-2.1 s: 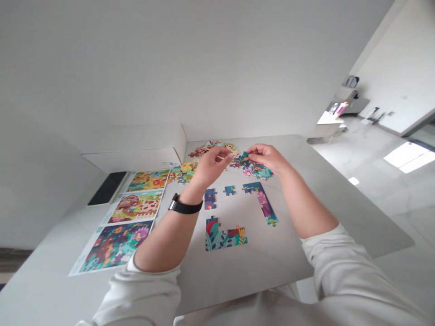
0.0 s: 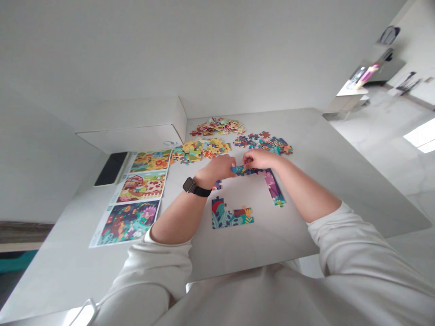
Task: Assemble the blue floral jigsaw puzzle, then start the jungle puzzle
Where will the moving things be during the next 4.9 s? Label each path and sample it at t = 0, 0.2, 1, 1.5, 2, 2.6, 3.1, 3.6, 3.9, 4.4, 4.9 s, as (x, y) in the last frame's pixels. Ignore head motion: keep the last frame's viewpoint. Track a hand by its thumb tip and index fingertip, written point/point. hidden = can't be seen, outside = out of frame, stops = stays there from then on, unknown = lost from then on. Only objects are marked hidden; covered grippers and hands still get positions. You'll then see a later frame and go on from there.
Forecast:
left hand: (234, 176)/(234, 168) (234, 176)/(234, 168) (234, 175)/(238, 172) (234, 174)/(237, 171) (234, 174)/(237, 171) (234, 174)/(237, 171) (235, 178)/(236, 175) (239, 178)/(236, 177) (227, 152)/(229, 153) (217, 134)/(213, 140) (220, 137)/(217, 142)
right hand: (246, 168)/(244, 167) (246, 166)/(244, 166) (245, 167)/(243, 167) (244, 167)/(242, 165) (244, 167)/(245, 164) (247, 172)/(250, 167) (247, 172)/(250, 167) (248, 172)/(249, 167) (247, 166)/(249, 165) (266, 140)/(265, 136) (269, 153)/(268, 144)

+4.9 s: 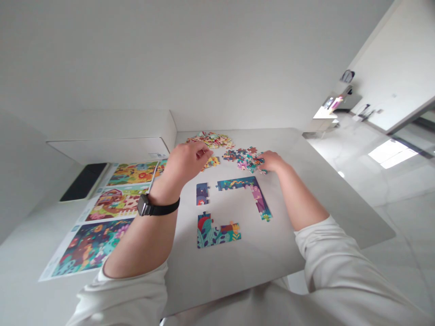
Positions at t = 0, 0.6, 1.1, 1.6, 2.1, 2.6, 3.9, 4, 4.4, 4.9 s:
reddish brown puzzle piece: hidden hidden hidden hidden hidden hidden (229, 156) (229, 156) (229, 157) (218, 159)
left hand: (209, 152)/(207, 157) (211, 154)/(209, 157) (214, 155)/(212, 160) (215, 157)/(214, 161) (217, 159)/(215, 162) (219, 162)/(218, 164) (216, 157)/(222, 149) (212, 157)/(220, 152) (225, 159)/(225, 151) (217, 153)/(214, 141)

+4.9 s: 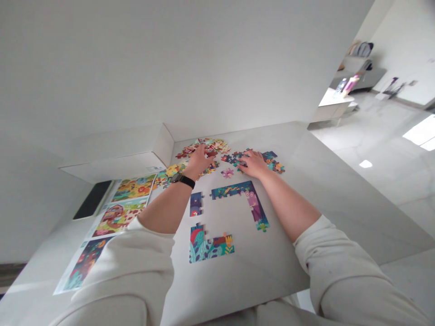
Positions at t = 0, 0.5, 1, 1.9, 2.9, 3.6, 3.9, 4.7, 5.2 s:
dark purple puzzle piece with red figure: hidden hidden hidden (199, 156) (199, 206) (197, 208) (198, 210) stops
left hand: (213, 159)/(209, 147) (217, 161)/(216, 154) (223, 161)/(224, 153) (199, 152)/(197, 147) (195, 199)/(194, 199) (197, 211)/(192, 210) (196, 213)/(192, 210) (198, 216)/(195, 212) (196, 218)/(195, 213)
right hand: (238, 166)/(239, 162) (238, 166)/(239, 162) (239, 165)/(239, 162) (240, 164)/(239, 160) (209, 204)/(207, 197) (206, 212)/(198, 205) (206, 215)/(200, 212) (209, 217)/(203, 215) (208, 217)/(202, 216)

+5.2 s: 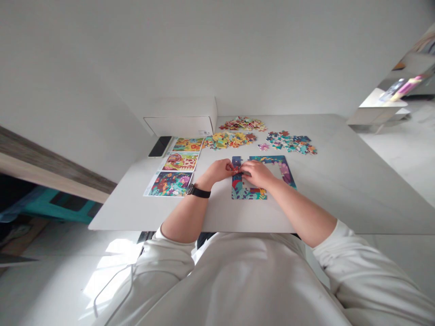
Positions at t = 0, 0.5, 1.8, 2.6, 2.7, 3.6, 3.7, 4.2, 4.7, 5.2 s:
left hand: (234, 173)/(232, 170) (234, 174)/(234, 169) (234, 177)/(235, 170) (234, 175)/(237, 173) (234, 178)/(237, 173) (234, 186)/(238, 166) (235, 183)/(239, 164) (244, 134)/(245, 127) (242, 134)/(244, 126) (241, 130)/(242, 120)
right hand: (242, 176)/(237, 174) (242, 177)/(237, 176) (240, 178)/(236, 179) (241, 177)/(237, 178) (241, 177)/(236, 178) (242, 180)/(236, 177) (245, 179)/(239, 175) (270, 141)/(265, 138) (254, 145)/(249, 139) (258, 141)/(259, 138)

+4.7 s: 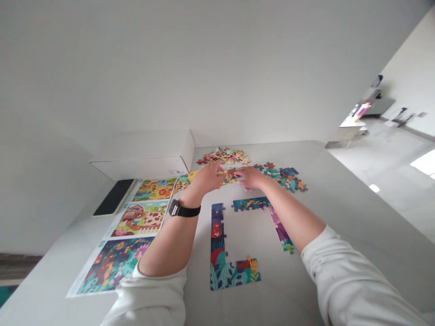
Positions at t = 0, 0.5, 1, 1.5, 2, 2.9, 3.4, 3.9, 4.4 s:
turquoise puzzle piece with pink flower: hidden hidden hidden hidden hidden (265, 178) (277, 188) (255, 226) (250, 231)
reddish brown puzzle piece: (233, 173) (241, 170) stops
left hand: (224, 174)/(225, 163) (222, 171)/(222, 158) (221, 170)/(223, 157) (221, 171)/(222, 157) (223, 173)/(224, 159) (225, 174)/(226, 159) (219, 203)/(219, 187) (248, 233)/(244, 225) (247, 234)/(240, 234)
right hand: (239, 181)/(233, 174) (243, 176)/(244, 171) (267, 169)/(259, 167) (266, 176)/(256, 174) (266, 186)/(263, 180) (265, 182)/(260, 179) (277, 185)/(275, 180) (257, 224)/(256, 216) (255, 225)/(253, 216)

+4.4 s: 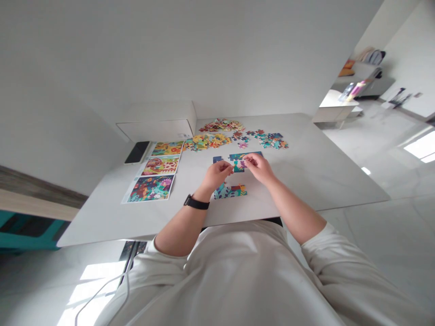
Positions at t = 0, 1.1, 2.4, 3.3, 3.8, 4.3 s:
turquoise puzzle piece with pink flower: (239, 166) (251, 188) stops
left hand: (236, 166)/(232, 171) (241, 189)/(247, 182) (240, 192)/(246, 192) (222, 140)/(212, 149) (215, 150)/(209, 157) (217, 152)/(211, 160)
right hand: (243, 162)/(242, 160) (256, 191)/(251, 188) (266, 185)/(256, 188) (280, 134)/(274, 134) (271, 143)/(269, 143) (267, 145)/(267, 144)

